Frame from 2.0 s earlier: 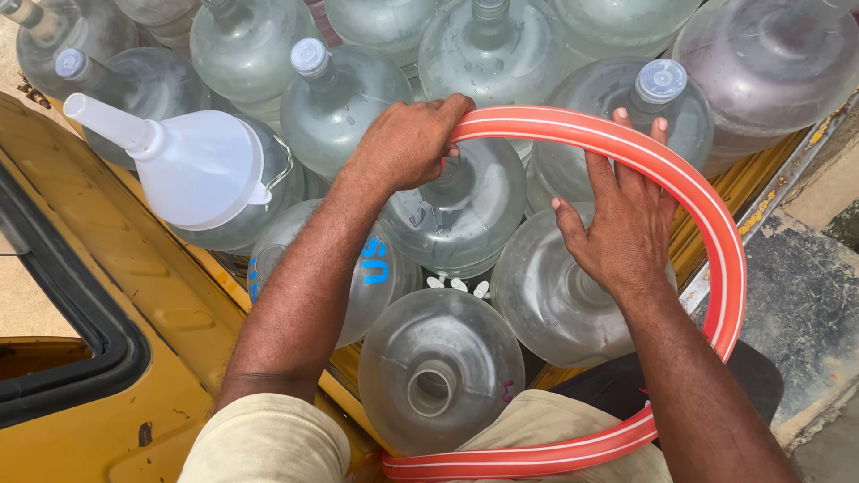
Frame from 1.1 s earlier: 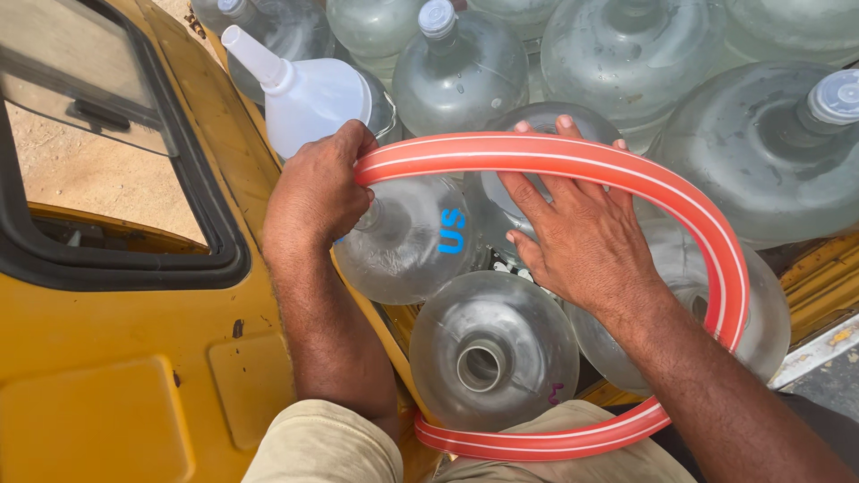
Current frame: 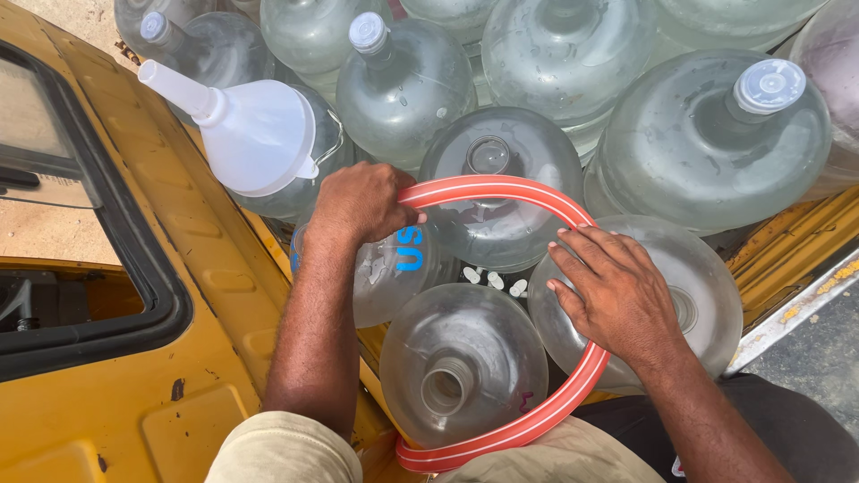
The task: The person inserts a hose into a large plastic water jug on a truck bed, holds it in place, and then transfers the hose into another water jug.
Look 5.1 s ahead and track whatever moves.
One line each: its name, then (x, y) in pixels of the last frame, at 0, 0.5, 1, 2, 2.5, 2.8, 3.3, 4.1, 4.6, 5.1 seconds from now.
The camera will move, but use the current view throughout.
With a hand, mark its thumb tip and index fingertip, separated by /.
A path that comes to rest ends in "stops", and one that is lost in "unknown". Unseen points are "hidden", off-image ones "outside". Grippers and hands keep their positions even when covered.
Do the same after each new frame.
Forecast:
red hose with white stripes: (580, 221) (601, 308) (566, 238) (472, 195) (490, 177) (479, 174) (484, 177) (464, 175) stops
left hand: (422, 223)/(412, 200) (426, 214)/(412, 192) (271, 206)/(309, 216) (351, 235)/(302, 217) (364, 237)/(319, 216) (363, 237)/(326, 220) stops
right hand: (553, 285)/(554, 252) (584, 260)/(558, 233) (572, 272)/(553, 248) (348, 252)/(313, 227) (412, 264)/(392, 211) (420, 263)/(383, 215) (416, 259)/(385, 213) (378, 236)/(390, 192) (387, 231)/(402, 192) (390, 237)/(406, 193)

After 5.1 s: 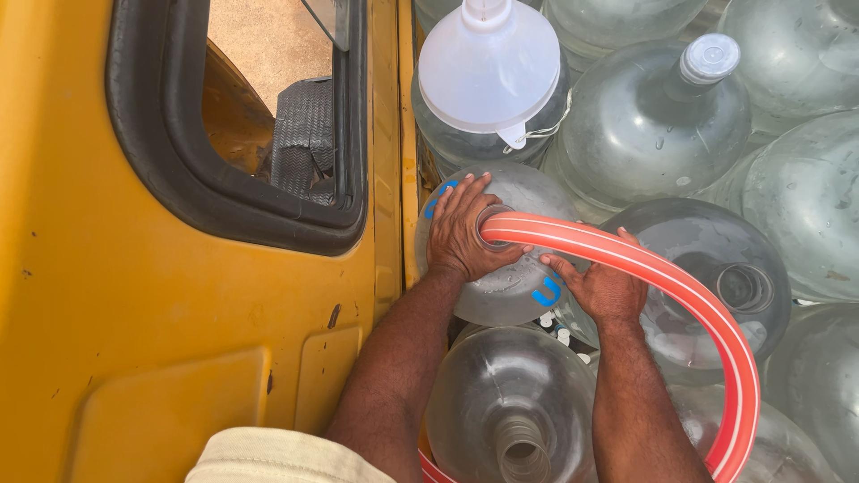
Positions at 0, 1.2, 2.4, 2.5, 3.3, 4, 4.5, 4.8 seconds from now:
right hand: (542, 265)/(582, 233) (541, 261)/(581, 233) (544, 260)/(582, 250) (545, 259)/(583, 246) (546, 260)/(583, 243) (539, 296)/(561, 257) (512, 255)/(515, 208) (508, 254)/(518, 215)

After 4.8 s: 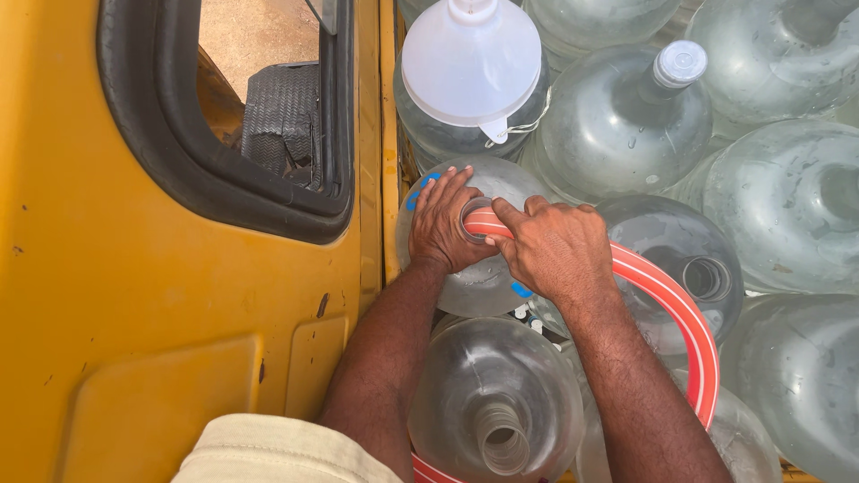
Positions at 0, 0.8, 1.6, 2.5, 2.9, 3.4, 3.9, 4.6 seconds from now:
red hose with white stripes: (664, 288) (668, 294) (667, 298) (667, 298) (667, 298) (668, 300) stops

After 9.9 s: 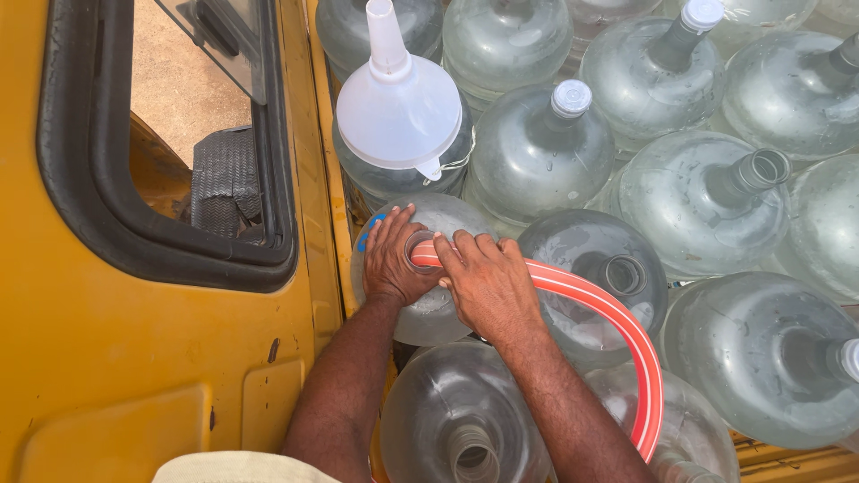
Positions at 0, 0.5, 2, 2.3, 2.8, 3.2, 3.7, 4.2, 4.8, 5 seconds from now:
red hose with white stripes: (609, 307) (593, 292) (589, 299) (588, 307) (619, 328) (616, 320) (621, 338) (620, 329) stops
left hand: (451, 272)/(423, 231) (452, 271)/(425, 231) (458, 284)/(426, 244) (457, 284)/(425, 241) (458, 276)/(429, 233) (458, 273)/(429, 230) (460, 291)/(432, 247) (459, 284)/(431, 239) stops
right hand: (443, 284)/(443, 237) (568, 311)/(602, 256) (445, 296)/(455, 244) (445, 288)/(461, 247) (451, 278)/(471, 256) (451, 277)/(474, 257) (453, 296)/(477, 279) (450, 290)/(475, 271) stops

